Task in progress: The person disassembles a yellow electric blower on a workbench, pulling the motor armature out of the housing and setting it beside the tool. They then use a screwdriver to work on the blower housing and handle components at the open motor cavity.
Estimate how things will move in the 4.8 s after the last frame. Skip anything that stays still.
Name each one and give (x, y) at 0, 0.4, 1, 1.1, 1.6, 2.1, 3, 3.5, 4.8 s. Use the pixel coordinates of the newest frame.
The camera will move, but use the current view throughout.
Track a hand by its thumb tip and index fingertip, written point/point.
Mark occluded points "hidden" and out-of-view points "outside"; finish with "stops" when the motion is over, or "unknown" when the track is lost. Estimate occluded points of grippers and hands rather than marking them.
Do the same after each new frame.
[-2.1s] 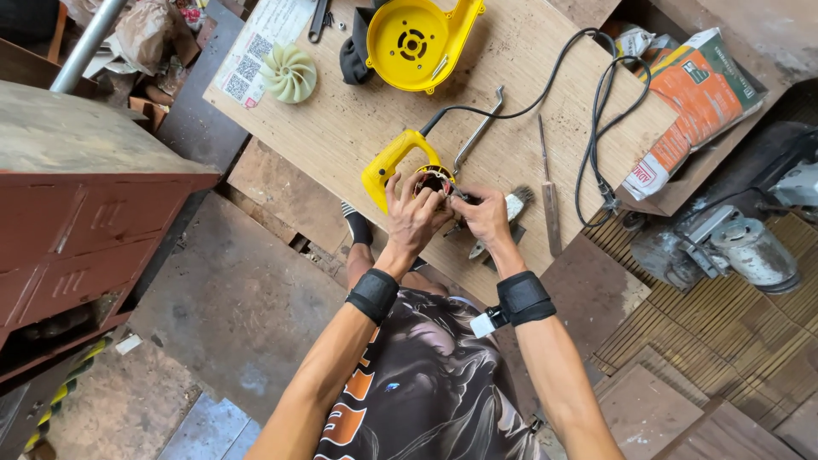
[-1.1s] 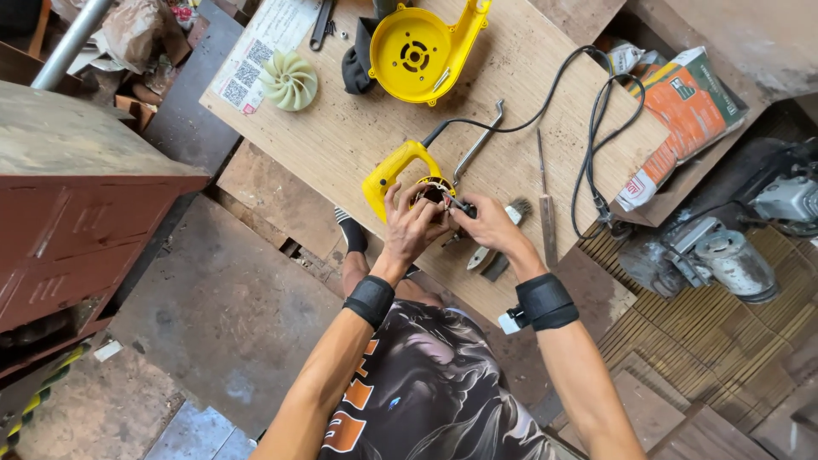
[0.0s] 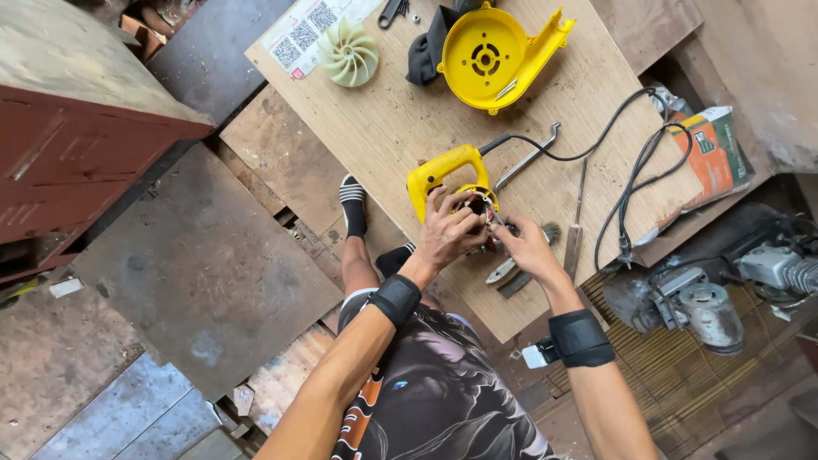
yellow blower motor housing with handle: (454, 190) (454, 189) (452, 193) (452, 193) (451, 195) (451, 197) (457, 189) (472, 179) (483, 184)
short black-handled screwdriver: (507, 226) (505, 224) (505, 225) (506, 225) (507, 235) (507, 227) (508, 215) (498, 201) (516, 206)
left hand: (483, 226)/(480, 219) (485, 228)/(482, 216) (485, 236)/(480, 220) (486, 239)/(480, 222) (480, 231)/(479, 219) (479, 234)/(478, 219) (453, 194)/(456, 185) (474, 198)/(480, 189) (482, 202)/(476, 195)
right hand: (495, 225)/(491, 222) (492, 221)/(483, 221) (493, 219)/(490, 235) (495, 220)/(493, 236) (496, 235)/(489, 238) (490, 226)/(490, 223) (496, 211)/(502, 201) (485, 201)/(493, 194) (502, 195)/(503, 197)

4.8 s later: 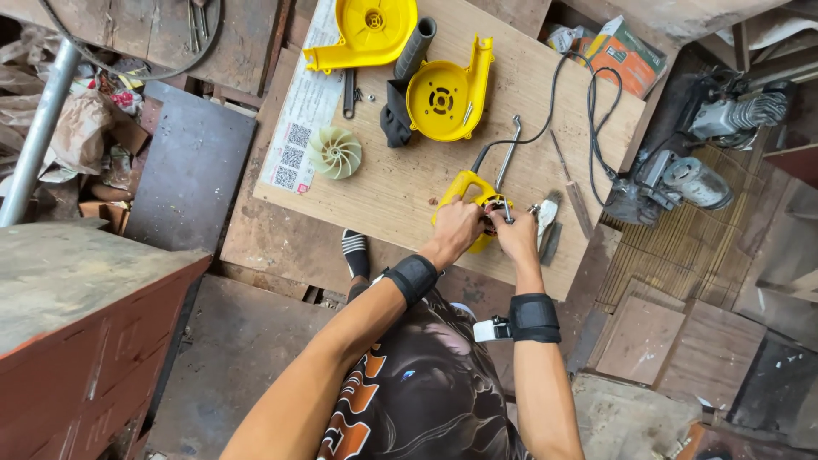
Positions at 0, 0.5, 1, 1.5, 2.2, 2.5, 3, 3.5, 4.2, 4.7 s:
yellow blower motor housing with handle: (472, 210) (475, 216) (472, 213) (473, 216) (481, 218) (478, 217) (480, 216) (482, 219) (482, 221) (493, 224)
short black-handled screwdriver: (507, 213) (502, 217) (512, 218) (512, 218) (511, 240) (508, 243) (503, 246) (492, 243) (498, 252) (510, 249)
left hand: (479, 225)/(472, 221) (482, 222)/(466, 212) (487, 226)/(476, 225) (472, 221)/(458, 215) (484, 216)/(492, 212) (483, 212)/(493, 207) (485, 209)/(495, 205) (485, 212)/(497, 208) (484, 216)/(499, 213) (498, 222)/(500, 215)
right hand: (492, 211)/(493, 210) (490, 218)/(493, 214) (499, 219)/(509, 203) (494, 228)/(506, 200) (510, 240)/(510, 228) (506, 245)/(511, 236) (500, 251)/(509, 236) (487, 252)/(498, 241) (494, 254)/(502, 243) (516, 248)/(511, 247)

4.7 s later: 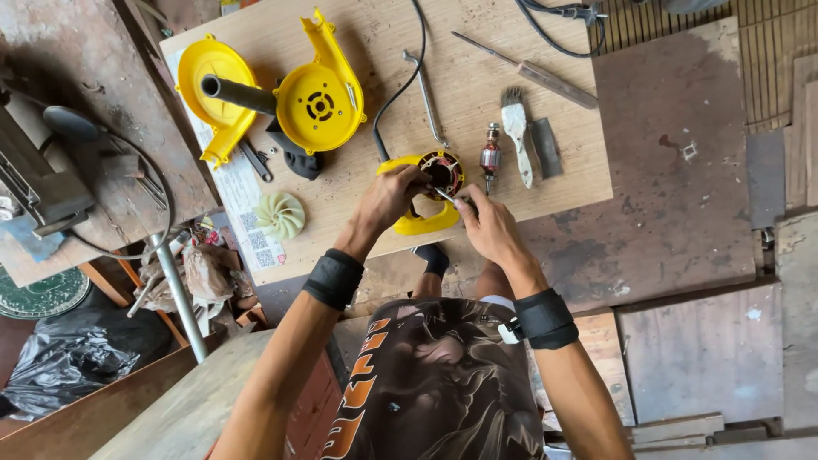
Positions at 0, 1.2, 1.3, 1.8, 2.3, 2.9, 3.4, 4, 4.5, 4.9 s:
yellow blower motor housing with handle: (423, 192) (423, 188) (422, 188) (419, 190) (411, 191) (411, 188) (407, 187) (399, 193) (400, 201) (404, 199)
short black-handled screwdriver: (458, 203) (453, 203) (453, 202) (460, 201) (432, 178) (433, 176) (430, 177) (423, 179) (435, 153) (427, 166)
left hand: (425, 187)/(426, 177) (424, 186)/(427, 179) (423, 187)/(427, 177) (418, 192)/(423, 174) (418, 200)/(412, 185) (424, 194)/(410, 190) (425, 192)/(407, 181) (409, 197)/(407, 197) (406, 185)/(407, 206) (410, 194)/(401, 207)
right hand: (459, 200)/(462, 198) (449, 201)/(451, 198) (450, 201)/(451, 198) (452, 205)/(460, 195) (416, 185)/(435, 183) (423, 184)/(438, 188) (417, 182)/(430, 181) (408, 188)/(421, 176) (418, 161)/(440, 161) (425, 214)/(430, 152)

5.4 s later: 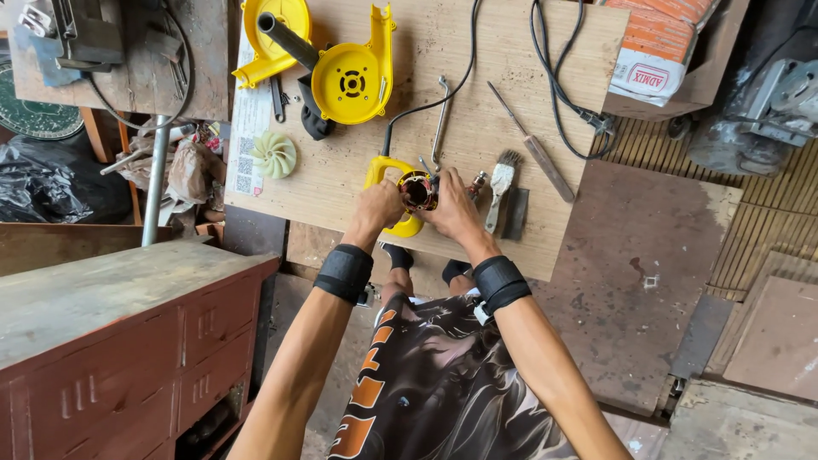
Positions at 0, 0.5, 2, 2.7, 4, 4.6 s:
yellow blower motor housing with handle: (400, 194) (403, 195) (411, 189) (413, 190) (418, 206) (417, 203)
short black-handled screwdriver: (431, 178) (432, 178) (456, 176) (453, 176) (437, 165) (434, 166)
left hand: (408, 194)/(387, 194) (416, 201)/(392, 195) (419, 202)/(411, 185) (413, 194)/(422, 171) (421, 183)/(417, 181) (419, 188)/(433, 175)
right hand: (409, 214)/(441, 171) (420, 217)/(443, 173) (421, 189)/(448, 182) (437, 177)/(450, 173) (437, 175)/(445, 164) (441, 182)/(444, 164)

